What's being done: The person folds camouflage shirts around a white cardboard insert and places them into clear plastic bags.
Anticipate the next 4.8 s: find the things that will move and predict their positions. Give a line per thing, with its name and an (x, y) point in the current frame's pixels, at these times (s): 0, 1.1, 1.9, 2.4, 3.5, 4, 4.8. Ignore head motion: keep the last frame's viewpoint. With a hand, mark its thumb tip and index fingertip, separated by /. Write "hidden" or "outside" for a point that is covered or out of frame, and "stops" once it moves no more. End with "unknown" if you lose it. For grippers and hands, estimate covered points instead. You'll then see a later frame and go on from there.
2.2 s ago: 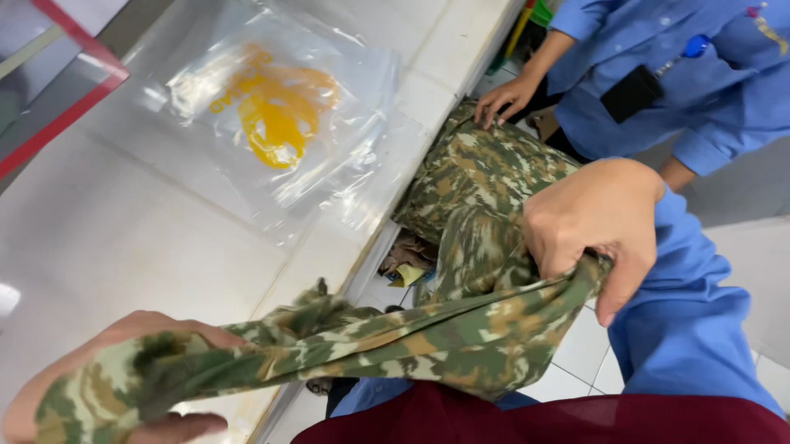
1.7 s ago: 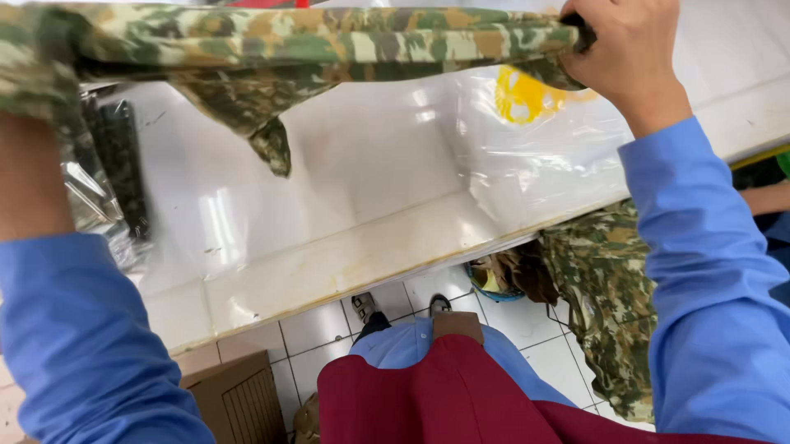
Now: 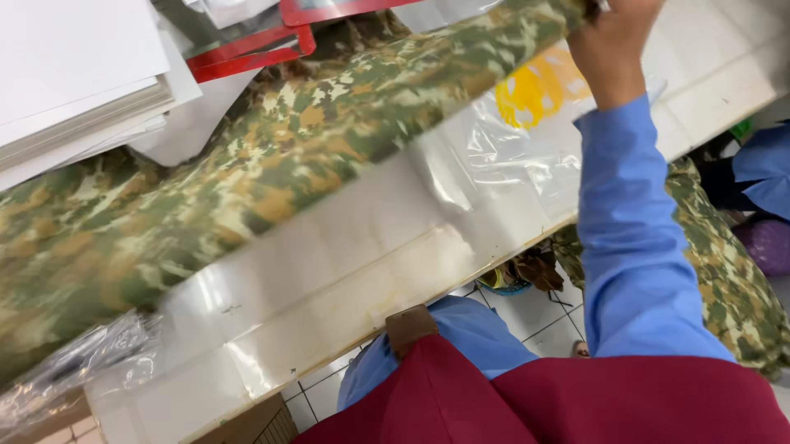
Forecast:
camouflage shirt: (284, 154) (321, 188) (255, 191) (255, 191) (255, 191) (255, 191) (312, 160)
white cardboard insert: hidden (42, 94) (35, 78) (142, 115) (274, 237) (268, 238) (267, 237)
left hand: (63, 400)/(82, 394) (300, 292)/(246, 281) (304, 290)/(249, 279) (303, 294)/(248, 283) (222, 334)/(220, 342) (305, 363)/(286, 404) (339, 367)/(347, 380)
right hand: (577, 24)/(556, 23) (411, 197)/(416, 171) (173, 38)/(194, 38) (260, 115)/(253, 84) (362, 234)/(365, 232) (361, 237)/(378, 247) (360, 240)/(350, 225)

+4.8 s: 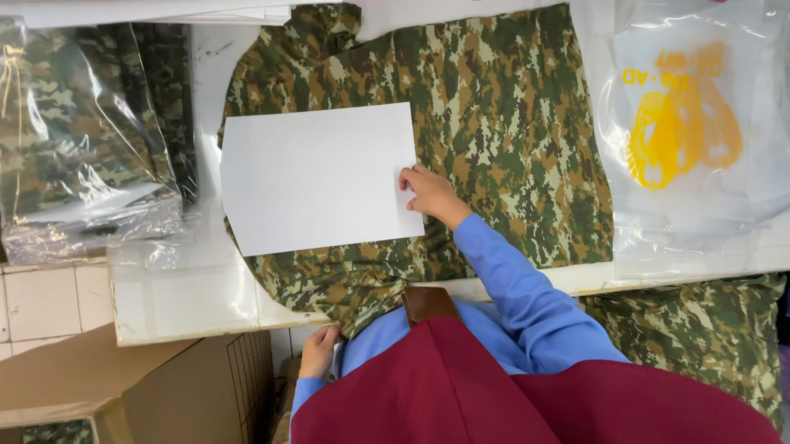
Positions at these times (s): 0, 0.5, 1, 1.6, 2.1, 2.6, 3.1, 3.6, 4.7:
camouflage shirt: (438, 148) (435, 147) (492, 126) (478, 112) (484, 129) (453, 134) (490, 147) (463, 185) (492, 198)
white cardboard insert: (321, 178) (344, 154) stops
left hand: (340, 326)/(342, 341) (312, 168)/(322, 170) (315, 164)/(305, 163) (313, 159)/(301, 164) (307, 224)/(289, 222) (345, 111)/(321, 101) (270, 146)/(267, 155) (287, 228)/(280, 246) (350, 228)/(352, 220)
right hand: (409, 214)/(406, 196) (407, 217)/(405, 197) (488, 246)/(491, 206) (591, 146)/(606, 147) (594, 199)/(609, 186) (569, 101)/(564, 59) (623, 127)/(613, 129) (570, 175)/(591, 176) (379, 181)/(380, 218)

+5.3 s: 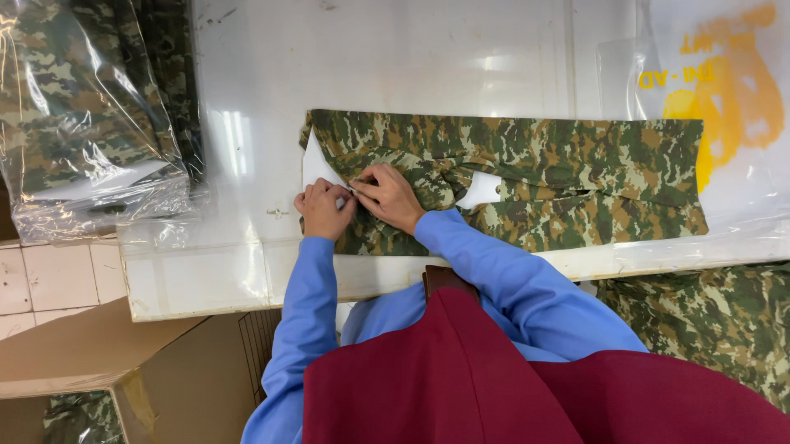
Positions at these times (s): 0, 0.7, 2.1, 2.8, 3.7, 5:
camouflage shirt: (506, 179) (504, 183) (484, 166) (481, 172) (489, 188) (428, 72)
white cardboard insert: (318, 170) (318, 170) (318, 170) (318, 170) (318, 170) (421, 166)
left hand: (351, 201)/(347, 202) (341, 194)/(338, 199) (334, 202)/(329, 208) (336, 205)/(327, 207) (327, 207)/(321, 210) (363, 147)/(343, 124)
right hand: (353, 194)/(346, 187) (345, 212)/(340, 202) outside (312, 199)/(308, 198) (477, 162)/(493, 137) (496, 124)/(497, 117)

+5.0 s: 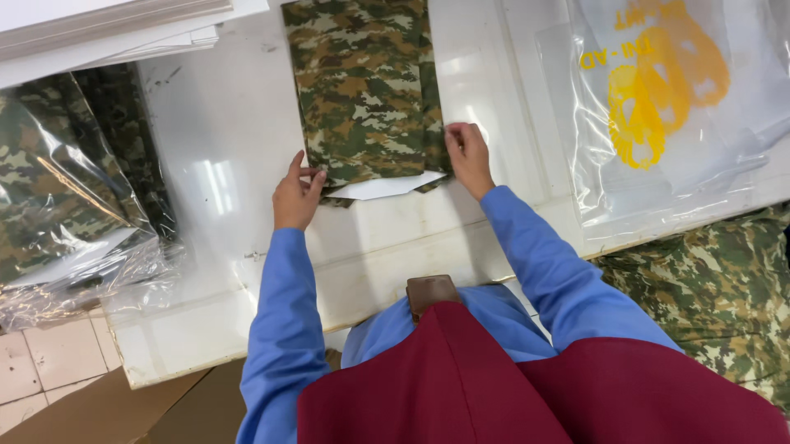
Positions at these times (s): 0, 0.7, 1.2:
camouflage shirt: (368, 99) (370, 116) (377, 141)
white cardboard insert: (383, 186) (398, 216) (413, 233)
left hand: (323, 179)/(300, 160) (357, 213)/(337, 219) (370, 257)/(354, 244)
right hand: (444, 134)/(444, 127) (437, 190)/(449, 183) (569, 185)/(577, 186)

